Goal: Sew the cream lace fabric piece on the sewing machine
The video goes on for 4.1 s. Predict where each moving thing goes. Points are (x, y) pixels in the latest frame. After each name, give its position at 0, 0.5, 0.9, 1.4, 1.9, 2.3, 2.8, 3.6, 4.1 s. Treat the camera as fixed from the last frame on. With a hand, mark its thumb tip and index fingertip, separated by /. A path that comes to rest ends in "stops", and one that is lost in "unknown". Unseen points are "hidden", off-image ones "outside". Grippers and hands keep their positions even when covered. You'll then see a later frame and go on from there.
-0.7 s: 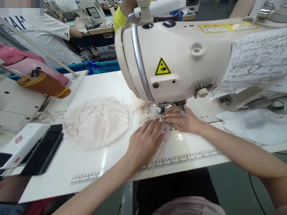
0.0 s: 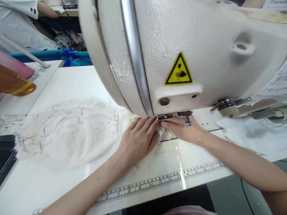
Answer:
cream lace fabric piece: (158, 133) (158, 131) (155, 130) (149, 126) (154, 127) (157, 130) (154, 130) (157, 130) (157, 128)
left hand: (157, 132)/(160, 120) (157, 132)/(160, 119) (157, 146)/(158, 132) (138, 137)/(143, 135) (146, 130)/(152, 134) (149, 132)/(161, 123) (144, 134)/(160, 123) (157, 132)/(161, 121) (155, 132)/(160, 120)
right hand: (169, 126)/(160, 124) (170, 123)/(162, 123) (171, 124)/(163, 127) (164, 134)/(159, 134) (164, 131)/(158, 129) (165, 130)/(158, 133) (164, 128)/(159, 133) (169, 125)/(164, 127) (168, 124)/(163, 123)

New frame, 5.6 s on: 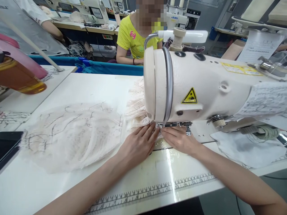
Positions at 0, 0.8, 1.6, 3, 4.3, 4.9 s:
cream lace fabric piece: (157, 134) (154, 130) (154, 126) (156, 134) (154, 140) (156, 140)
left hand: (156, 140)/(160, 130) (156, 138)/(160, 128) (156, 137)/(158, 134) (156, 141)/(150, 148) (148, 144)/(161, 131) (155, 144)/(160, 129)
right hand: (167, 136)/(160, 136) (168, 129)/(165, 128) (167, 134)/(161, 133) (162, 149)/(161, 149) (159, 147)/(157, 152) (164, 143)/(160, 148)

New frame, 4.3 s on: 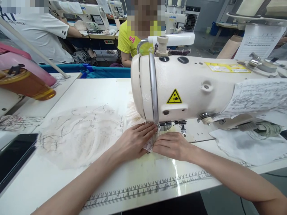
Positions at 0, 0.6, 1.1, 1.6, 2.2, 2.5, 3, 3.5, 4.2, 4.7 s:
cream lace fabric piece: (152, 139) (154, 138) (155, 137) (157, 137) (154, 132) (152, 130) (150, 126) (149, 124) (145, 122) (144, 122)
left hand: (146, 142)/(159, 130) (153, 142)/(158, 128) (155, 142)/(157, 128) (155, 142)/(159, 128) (156, 140)/(158, 135) (155, 137)/(155, 135) (153, 136)/(155, 132) (153, 137)/(159, 128) stops
right hand: (157, 145)/(154, 149) (162, 142)/(158, 146) (166, 135)/(164, 142) (168, 133)/(166, 135) (164, 136)/(161, 139) (163, 136)/(159, 139) (163, 132)/(159, 134) (165, 130)/(159, 129) (166, 128)/(161, 127) (162, 134)/(160, 129)

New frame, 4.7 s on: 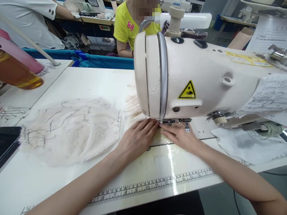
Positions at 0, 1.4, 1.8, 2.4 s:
cream lace fabric piece: (143, 118) (145, 111) (149, 108) (149, 112)
sheer cream fabric piece with dark markings: (73, 130) (73, 130) (73, 130) (58, 136)
left hand: (153, 133)/(159, 124) (151, 115)/(150, 114) (140, 103)/(146, 102) (17, 128)/(42, 120)
right hand: (163, 131)/(160, 126) (165, 129)/(165, 125) (166, 131)/(166, 126) (166, 130)/(164, 128)

